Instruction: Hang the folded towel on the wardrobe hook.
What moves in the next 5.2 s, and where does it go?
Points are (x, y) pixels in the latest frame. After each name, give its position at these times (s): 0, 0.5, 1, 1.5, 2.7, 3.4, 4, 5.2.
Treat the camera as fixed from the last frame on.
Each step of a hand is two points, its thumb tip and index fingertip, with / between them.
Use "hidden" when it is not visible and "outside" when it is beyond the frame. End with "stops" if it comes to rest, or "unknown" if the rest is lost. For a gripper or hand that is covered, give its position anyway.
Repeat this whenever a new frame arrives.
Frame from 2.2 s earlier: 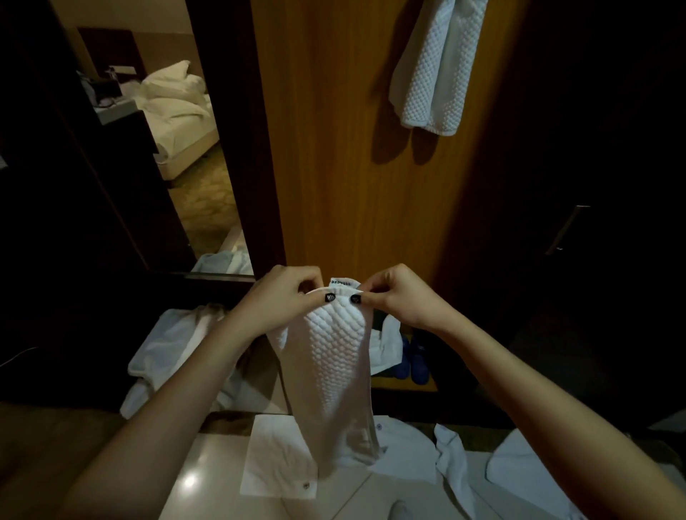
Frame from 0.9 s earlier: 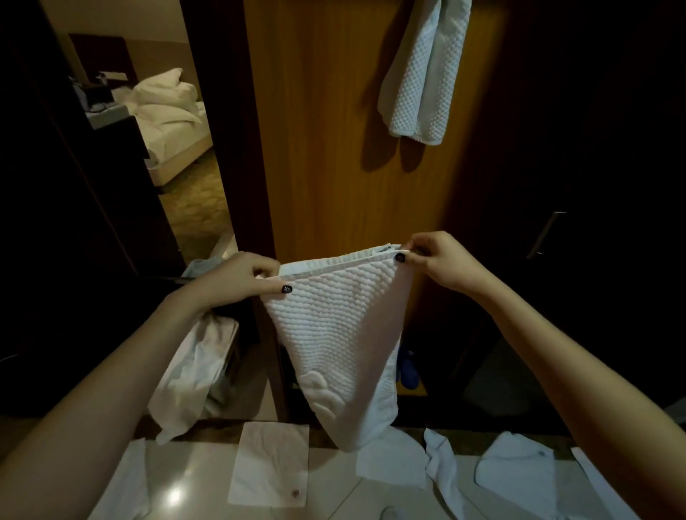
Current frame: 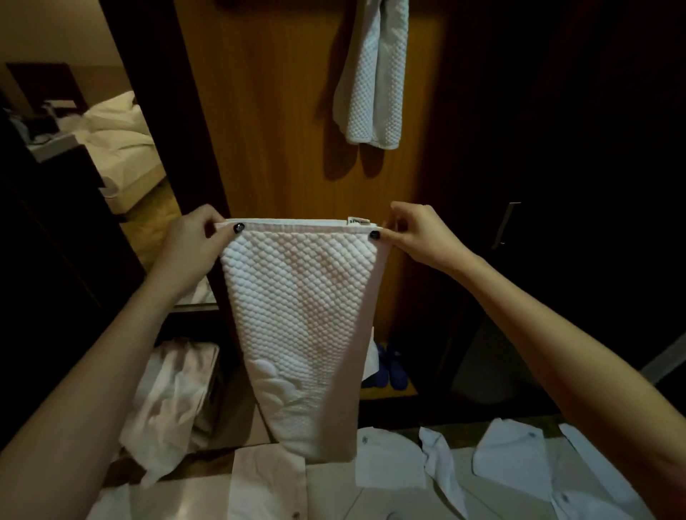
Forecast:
white quilted towel: (308, 327) (307, 322) (360, 347) (372, 367) (322, 343) (316, 355) (315, 329) (354, 279)
left hand: (238, 222)/(231, 231) (229, 234)/(232, 208) (334, 294)/(331, 259) (361, 290)/(349, 286) (322, 277)/(305, 277) (282, 286)/(261, 288) (323, 262)/(288, 258) (339, 208)/(344, 176)
right hand: (373, 232)/(389, 235) (372, 215)/(382, 221) (366, 241)/(367, 244) (376, 255)/(383, 266) (353, 260)/(354, 263) (329, 259)/(322, 263) (351, 235)/(349, 238) (378, 140)/(381, 137)

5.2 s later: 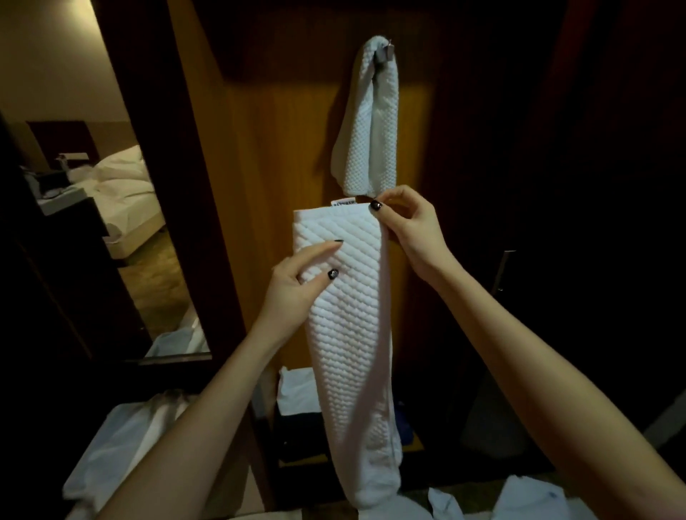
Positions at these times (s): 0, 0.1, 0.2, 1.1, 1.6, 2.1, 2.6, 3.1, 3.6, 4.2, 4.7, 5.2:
white quilted towel: (352, 343) (358, 334) (363, 318) (395, 244) (393, 244) (406, 264) (380, 245) (369, 230) (380, 245) (386, 252) (375, 242) (375, 255)
left hand: (336, 271)/(340, 242) (350, 248)/(352, 215) (359, 230)/(363, 199) (376, 179)/(373, 144) (375, 165)/(369, 134) (392, 227)/(378, 196) (373, 213)/(370, 187) (362, 185)/(363, 159) (355, 195)/(352, 173) (362, 204)/(361, 183) (353, 192)/(346, 172) (332, 198)/(325, 182)
right hand: (372, 206)/(375, 204) (390, 209)/(387, 197) (399, 246)/(395, 237) (404, 242)/(407, 238) (407, 227)/(412, 232) (401, 213)/(403, 214) (395, 242)/(393, 236) (386, 238)/(390, 232) (393, 242)/(409, 253) (398, 249)/(396, 246) (389, 234)/(378, 246) (383, 232)/(381, 232)

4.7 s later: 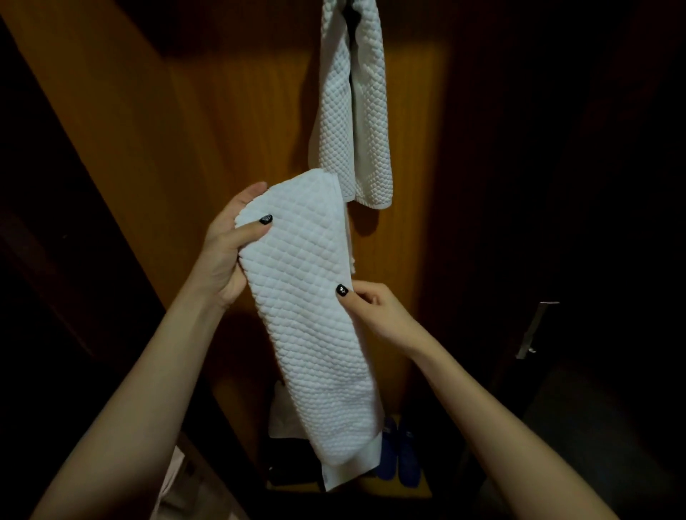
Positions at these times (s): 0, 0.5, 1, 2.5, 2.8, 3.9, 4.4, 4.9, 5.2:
white quilted towel: (311, 300) (318, 316) (353, 299) (455, 297) (443, 281) hidden hidden (351, 22) (344, 16)
left hand: (274, 224)/(270, 191) (255, 228)/(247, 202) (266, 285)/(280, 281) (414, 261)/(414, 259) (411, 243)/(424, 264) unknown
right hand: (337, 287)/(322, 302) (330, 282)/(331, 279) (352, 236)/(369, 255) (444, 205)/(481, 235) (443, 188)/(485, 215) unknown

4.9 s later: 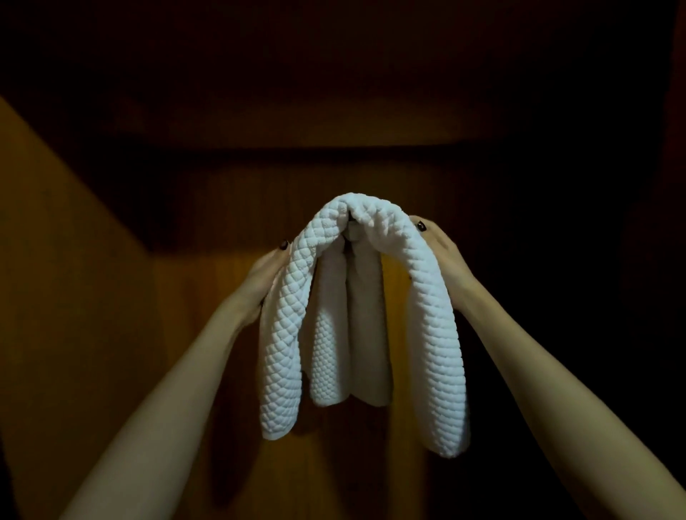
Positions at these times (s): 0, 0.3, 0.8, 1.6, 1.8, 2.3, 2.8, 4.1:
white quilted towel: (354, 247) (331, 224) (324, 263) (327, 398) (276, 437) (295, 401) (383, 488) hidden
left hand: (300, 244)/(312, 255) (305, 245)/(306, 218) (298, 249)/(311, 238) (345, 218)/(343, 198) (350, 258)/(332, 213) (338, 289)/(332, 253) (339, 296)/(331, 262) unknown
right hand: (410, 228)/(401, 224) (417, 223)/(401, 228) (391, 243)/(391, 260) (382, 235)/(372, 200) (364, 262)/(379, 216) (391, 274)/(391, 243) (390, 321)/(392, 282) unknown

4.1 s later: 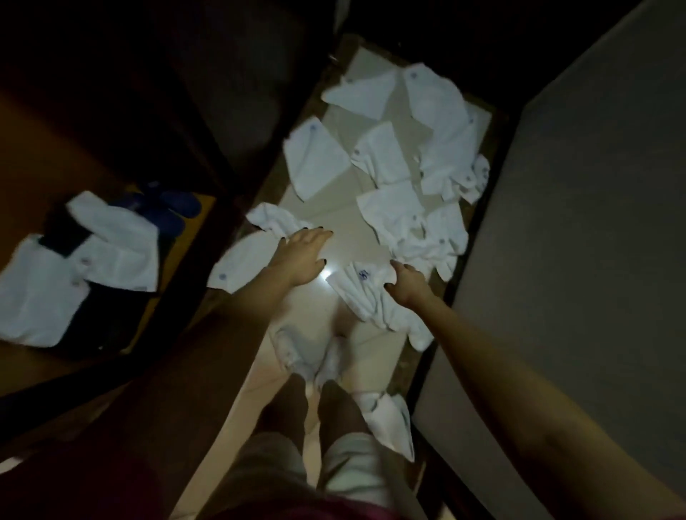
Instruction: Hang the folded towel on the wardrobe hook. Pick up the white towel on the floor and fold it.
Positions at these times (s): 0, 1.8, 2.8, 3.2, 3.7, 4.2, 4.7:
white terry towel with logo: (381, 300) (375, 288) (255, 170) (189, 175) (254, 206) (213, 187) (118, 114)
left hand: (323, 259)/(329, 227) (367, 293)/(367, 291) (91, 120)/(98, 117) (103, 157)/(106, 147) (185, 175)/(189, 184) (65, 78)/(32, 67) outside
right hand: (386, 283)/(395, 260) (388, 293)/(385, 287) (338, 124)/(345, 144) (207, 82)/(217, 106) (133, 114)/(132, 133) (185, 113)/(157, 93) (75, 7)/(79, 28)

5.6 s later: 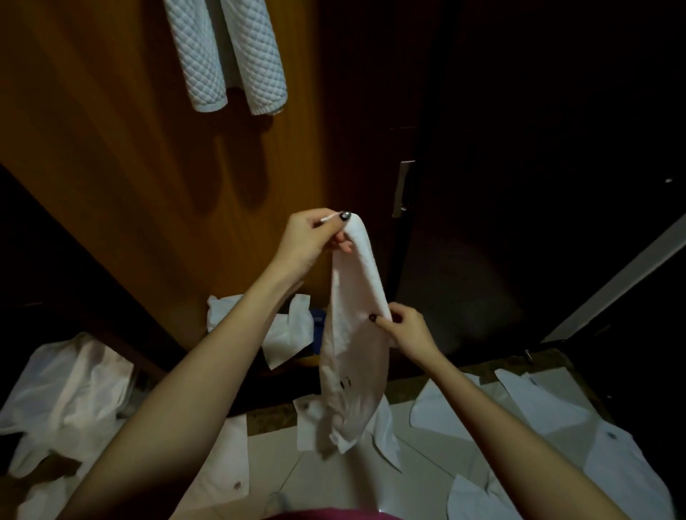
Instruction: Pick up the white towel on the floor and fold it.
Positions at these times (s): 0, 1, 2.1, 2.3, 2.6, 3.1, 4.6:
white terry towel with logo: (355, 332) (299, 335) (356, 363) (339, 376) (316, 395) (338, 384) (333, 348)
left hand: (345, 219)/(346, 237) (241, 226)/(253, 234) (354, 302)/(358, 294) (360, 300)/(365, 293) (333, 299)/(338, 297) (314, 297)/(321, 278) (262, 270)/(261, 275)
right hand: (372, 315)/(371, 314) (342, 335)/(344, 347) (376, 311)/(375, 294) (364, 308)/(360, 307) (335, 311)/(347, 323) (341, 298)/(354, 308) (386, 265)/(387, 255)

